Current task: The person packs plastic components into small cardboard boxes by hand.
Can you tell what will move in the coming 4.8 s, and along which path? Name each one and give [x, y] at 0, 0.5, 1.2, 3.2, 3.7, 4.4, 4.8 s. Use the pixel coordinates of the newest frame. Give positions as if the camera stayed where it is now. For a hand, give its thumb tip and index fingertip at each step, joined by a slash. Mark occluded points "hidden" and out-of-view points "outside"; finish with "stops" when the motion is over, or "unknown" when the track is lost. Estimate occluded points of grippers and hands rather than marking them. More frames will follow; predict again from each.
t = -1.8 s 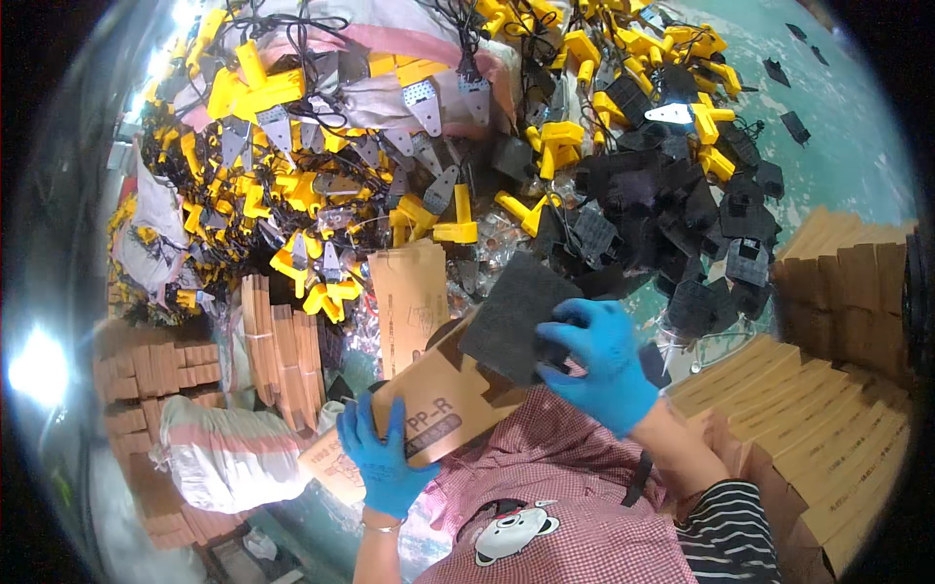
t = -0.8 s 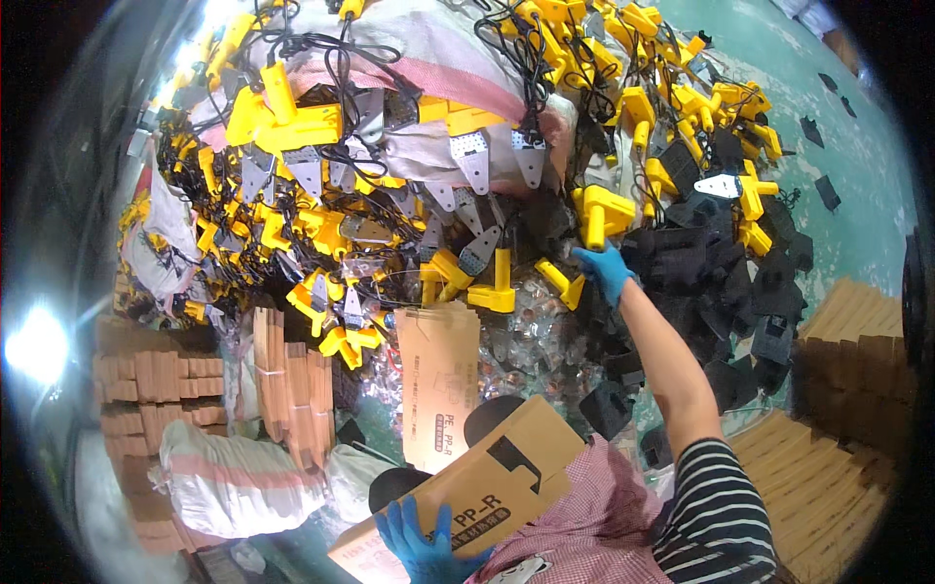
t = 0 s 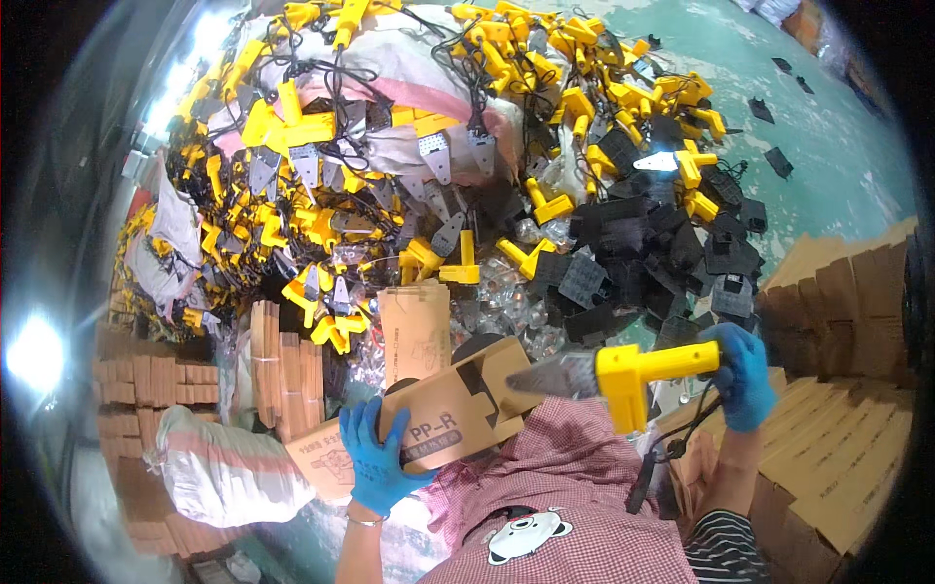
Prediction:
brown PP-R cardboard box: [416, 423] [457, 431] [487, 445] [439, 434] [412, 427] [444, 416] [441, 455]
yellow pipe welding tool with black cord: [625, 378] [535, 378] hidden hidden hidden hidden hidden
small clear bag of metal parts: hidden hidden hidden hidden [662, 320] [451, 438] hidden
left hand: [440, 467]/[407, 414] [484, 470]/[453, 417] [484, 477]/[480, 410] [404, 473]/[416, 444] [431, 492]/[411, 461] [415, 453]/[394, 413] [395, 460]/[381, 432]
right hand: [722, 331]/[703, 337] [581, 372]/[574, 358] [665, 397]/[636, 415] [622, 316]/[620, 314] [667, 324]/[661, 297] [476, 401]/[474, 342] [482, 433]/[456, 418]

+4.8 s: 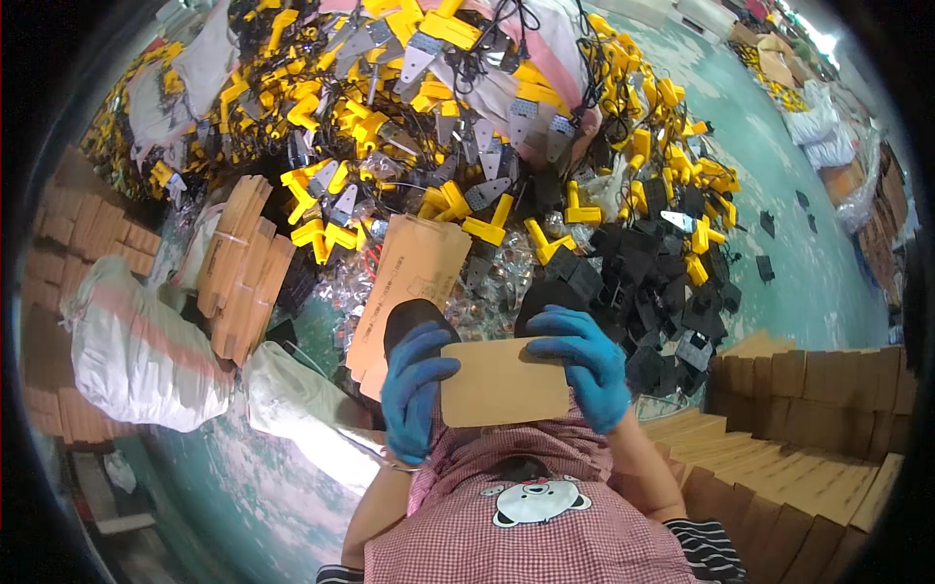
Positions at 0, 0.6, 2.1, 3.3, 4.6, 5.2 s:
brown PP-R cardboard box: [504, 383] [473, 358] [483, 333] [516, 383] [496, 381] [493, 383]
left hand: [438, 381]/[430, 343] [448, 393]/[438, 371] [458, 376]/[462, 360] [502, 354]/[505, 337] [480, 418]/[509, 362] [460, 390]/[485, 340]
right hand: [558, 367]/[537, 346] [509, 378]/[488, 344] [537, 364]/[516, 328] [518, 425]/[520, 418] [536, 407]/[533, 359] [545, 376]/[530, 335]

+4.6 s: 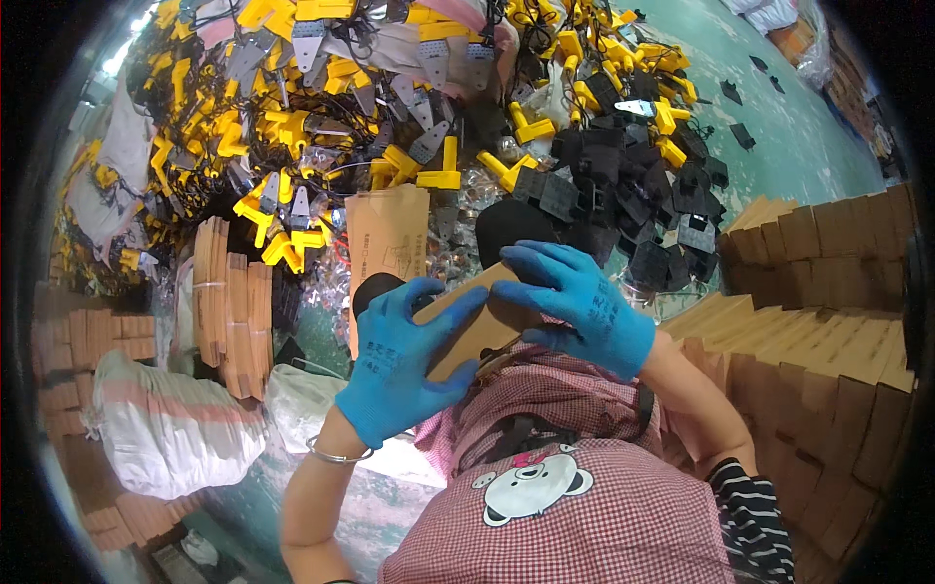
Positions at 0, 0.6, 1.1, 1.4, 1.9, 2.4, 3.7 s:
brown PP-R cardboard box: [470, 321] [463, 324] [450, 288] [478, 278] [471, 267] [456, 270] [454, 300]
left hand: [470, 367]/[477, 296] [430, 342]/[439, 281] [443, 306]/[395, 258] [481, 299]/[440, 249] [446, 285]/[427, 246] [424, 293]/[409, 253] [463, 359]/[389, 310]
right hand: [527, 336]/[499, 284] [521, 299]/[482, 258] [546, 306]/[524, 278] [520, 315]/[514, 295] [514, 312]/[491, 288] [494, 314]/[471, 292] [488, 332]/[483, 327]

